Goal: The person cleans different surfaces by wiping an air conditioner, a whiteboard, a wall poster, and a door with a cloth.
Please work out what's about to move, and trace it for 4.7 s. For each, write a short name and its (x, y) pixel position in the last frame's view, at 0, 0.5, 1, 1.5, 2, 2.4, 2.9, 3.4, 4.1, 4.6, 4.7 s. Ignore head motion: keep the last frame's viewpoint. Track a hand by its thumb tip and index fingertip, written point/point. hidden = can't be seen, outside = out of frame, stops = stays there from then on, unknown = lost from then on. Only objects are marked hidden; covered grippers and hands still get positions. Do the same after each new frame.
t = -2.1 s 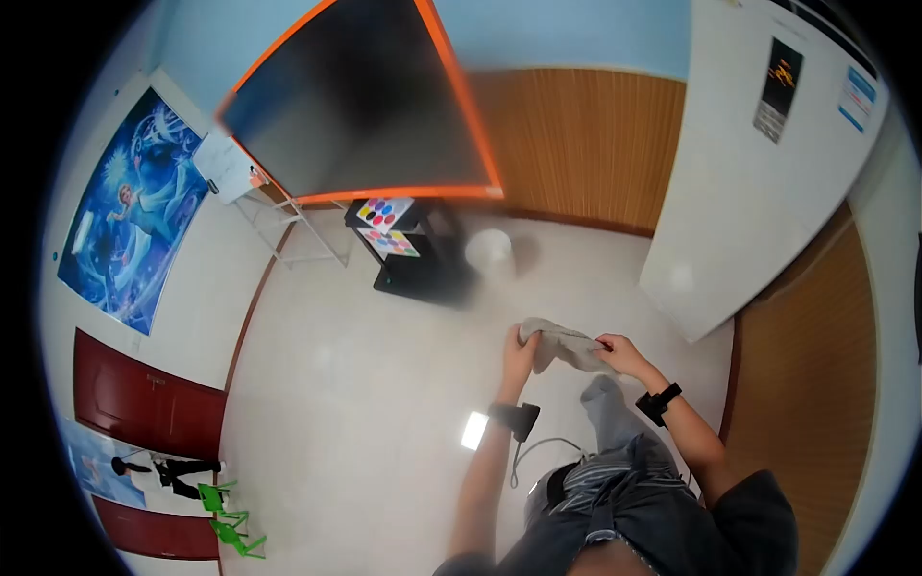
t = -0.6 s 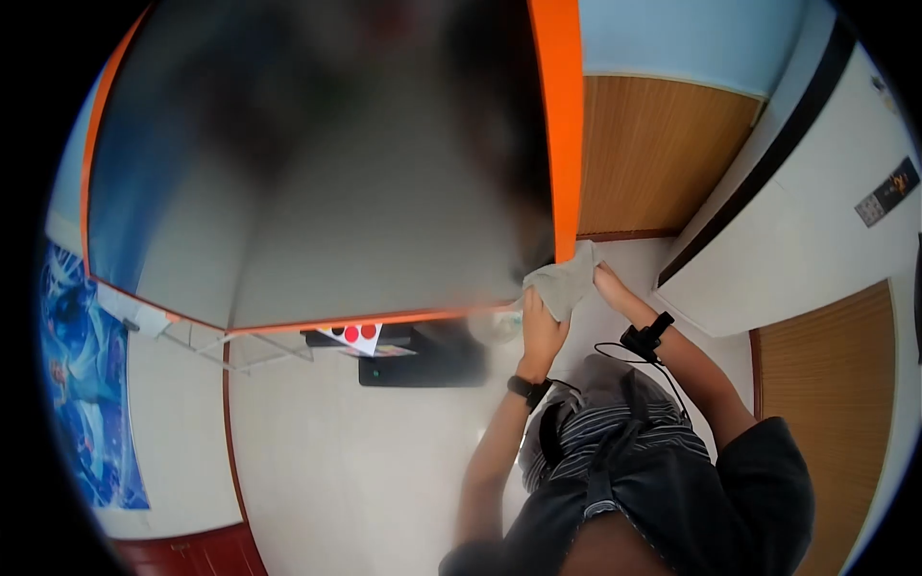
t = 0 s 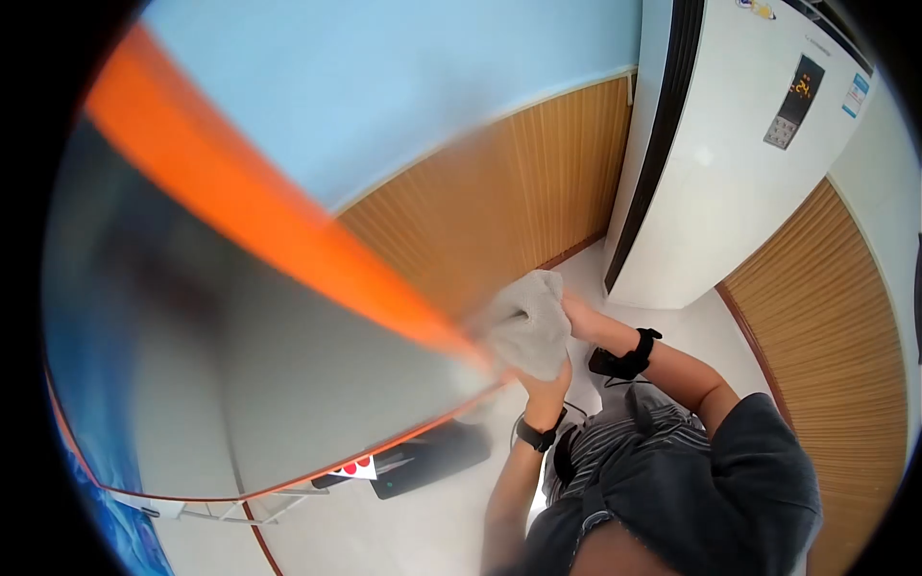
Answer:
gray cleaning cloth: (527, 324) (672, 125) (689, 92) (673, 118) outside (698, 42) outside hidden (723, 19) (661, 183) (666, 174)
left hand: (556, 343)/(530, 325) (650, 143)/(630, 121) (694, 78)/(673, 45) (671, 146)/(669, 109) outside (682, 62)/(684, 32) (691, 37)/(686, 4) unknown
right hand: (535, 295)/(511, 293) (695, 127)/(698, 111) (683, 123)/(685, 104) (670, 112)/(707, 103) outside (689, 40)/(728, 21) outside unknown

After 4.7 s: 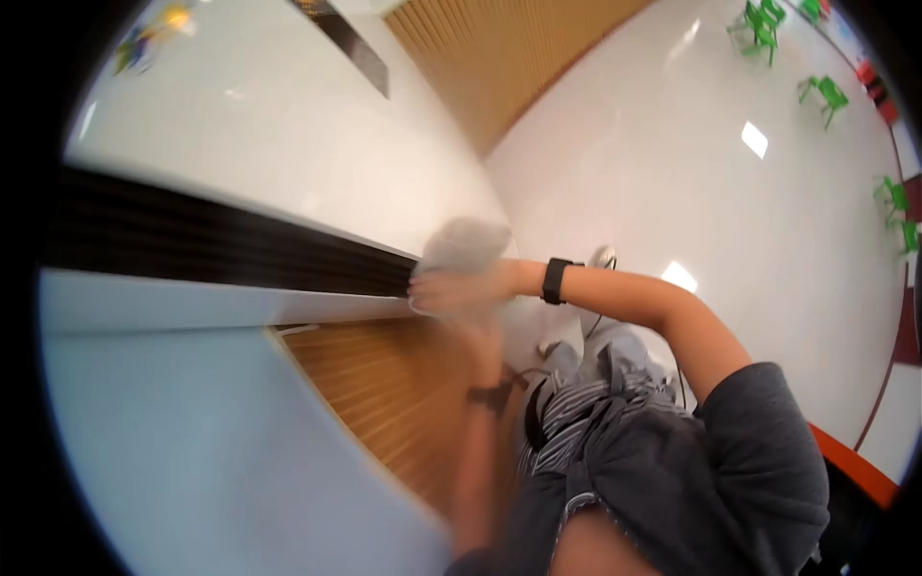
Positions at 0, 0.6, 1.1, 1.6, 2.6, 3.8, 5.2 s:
gray cleaning cloth: (461, 255) (565, 180) (719, 174) (811, 218) (878, 364) hidden hidden
left hand: (481, 304)/(453, 301) (541, 205)/(535, 187) (693, 160)/(700, 156) (809, 191)/(809, 197) (887, 343)/(885, 346) unknown
right hand: (456, 300)/(420, 306) (563, 179)/(562, 154) (749, 183)/(756, 180) (814, 250)/(819, 249) (867, 399)/(868, 400) unknown

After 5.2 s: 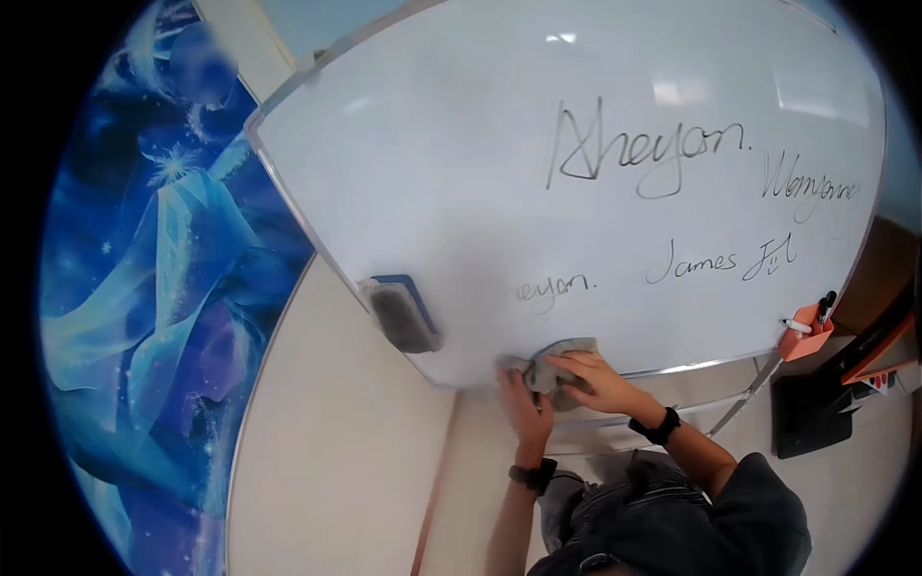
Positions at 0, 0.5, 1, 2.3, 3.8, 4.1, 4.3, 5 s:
gray cleaning cloth: (547, 367) (478, 356) (480, 323) (730, 334) (490, 373) (490, 371) (528, 363) (741, 337)
left hand: (542, 389)/(515, 369) (493, 401)/(487, 375) (515, 389)/(510, 371) (711, 388)/(717, 365) (482, 413)/(477, 387) (494, 412)/(483, 384) (529, 405)/(521, 375) (711, 379)/(720, 349)
right hand: (570, 387)/(551, 359) (463, 394)/(444, 361) (456, 384)/(439, 341) (726, 370)/(730, 334) (491, 410)/(472, 385) (493, 404)/(472, 385) (528, 396)/(510, 378) (738, 358)/(735, 334)

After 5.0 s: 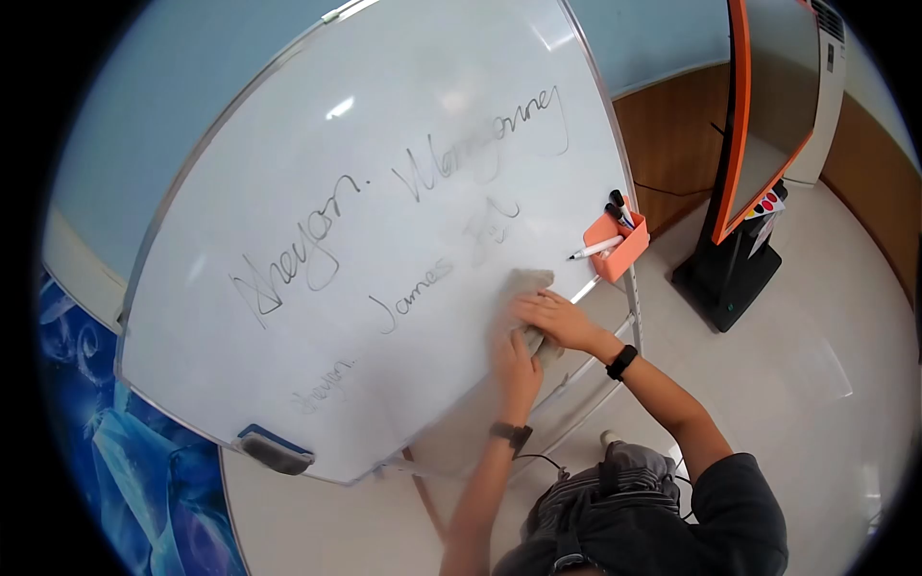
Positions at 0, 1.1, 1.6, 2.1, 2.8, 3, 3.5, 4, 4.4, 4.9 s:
gray cleaning cloth: (529, 305) (534, 310) (538, 332) (502, 317) (450, 375) (428, 391) (364, 451) (394, 429) (423, 379) (386, 423)
left hand: (531, 356)/(516, 329) (513, 359)/(504, 341) (529, 362)/(523, 342) (482, 359)/(474, 338) (445, 418)/(409, 407) (417, 431)/(388, 420) (376, 468)/(345, 464) (408, 463)/(389, 448) (434, 411)/(417, 389) (415, 439)/(391, 432)
right hand: (538, 325)/(514, 310) (539, 341)/(528, 305) (558, 345)/(545, 317) (516, 336)/(502, 305) (472, 379)/(455, 362) (447, 390)/(435, 384) (378, 470)/(359, 457) (410, 446)/(380, 422) (427, 388)/(423, 354) (387, 457)/(367, 441)

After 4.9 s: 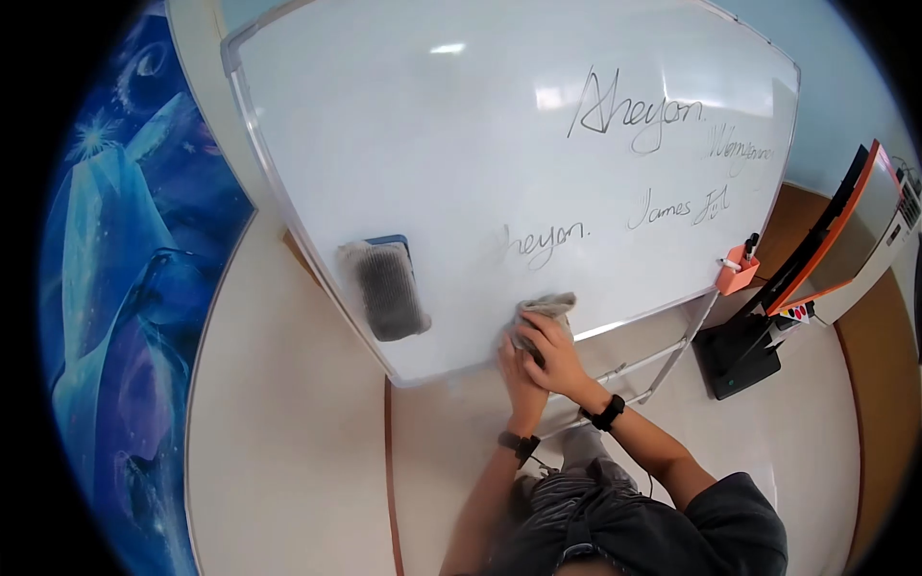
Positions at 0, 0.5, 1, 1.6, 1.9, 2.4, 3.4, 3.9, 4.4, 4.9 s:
gray cleaning cloth: (539, 320) (488, 321) (478, 312) (469, 285) (464, 273) (473, 265) (606, 221) (682, 238) (586, 260) (470, 317)
left hand: (543, 353)/(523, 335) (516, 355)/(482, 333) (513, 335)/(469, 312) (520, 321)/(472, 302) (512, 315)/(464, 296) (518, 309)/(478, 289) (640, 274)/(610, 245) (690, 267)/(687, 240) (596, 300)/(578, 269) (496, 342)/(461, 319)
right hand: (531, 357)/(523, 329) (475, 344)/(467, 314) (461, 320)/(457, 299) (466, 322)/(451, 286) (468, 309)/(454, 268) (481, 302)/(467, 258) (618, 259)/(609, 218) (693, 240)/(701, 205) (584, 273)/(608, 227) (452, 342)/(433, 308)

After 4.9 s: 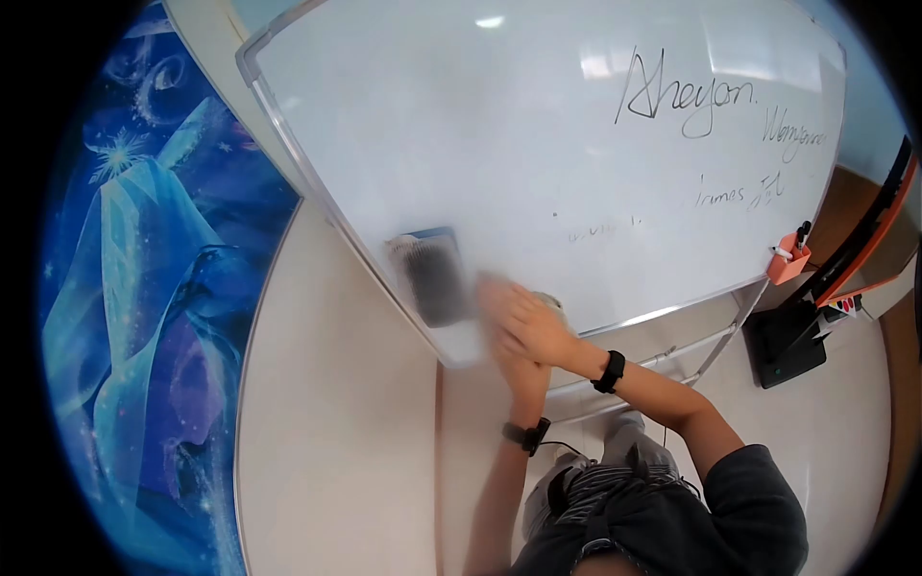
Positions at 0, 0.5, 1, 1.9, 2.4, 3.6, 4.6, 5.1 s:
gray cleaning cloth: (519, 305) (591, 253) (737, 219) (728, 220) (738, 232) (710, 237) (661, 217) (619, 235)
left hand: (545, 329)/(511, 306) (614, 298)/(594, 270) (737, 259)/(735, 227) (710, 264)/(714, 237) (721, 267)/(723, 244) (686, 251)/(692, 215) (620, 246)/(603, 202) (573, 268)/(540, 237)
right hand: (501, 330)/(482, 297) (600, 274)/(592, 237) (748, 224)/(750, 191) (734, 220)/(749, 179) (746, 232)/(757, 193) (723, 244)/(719, 213) (715, 205)/(708, 167) (700, 211)/(693, 167)

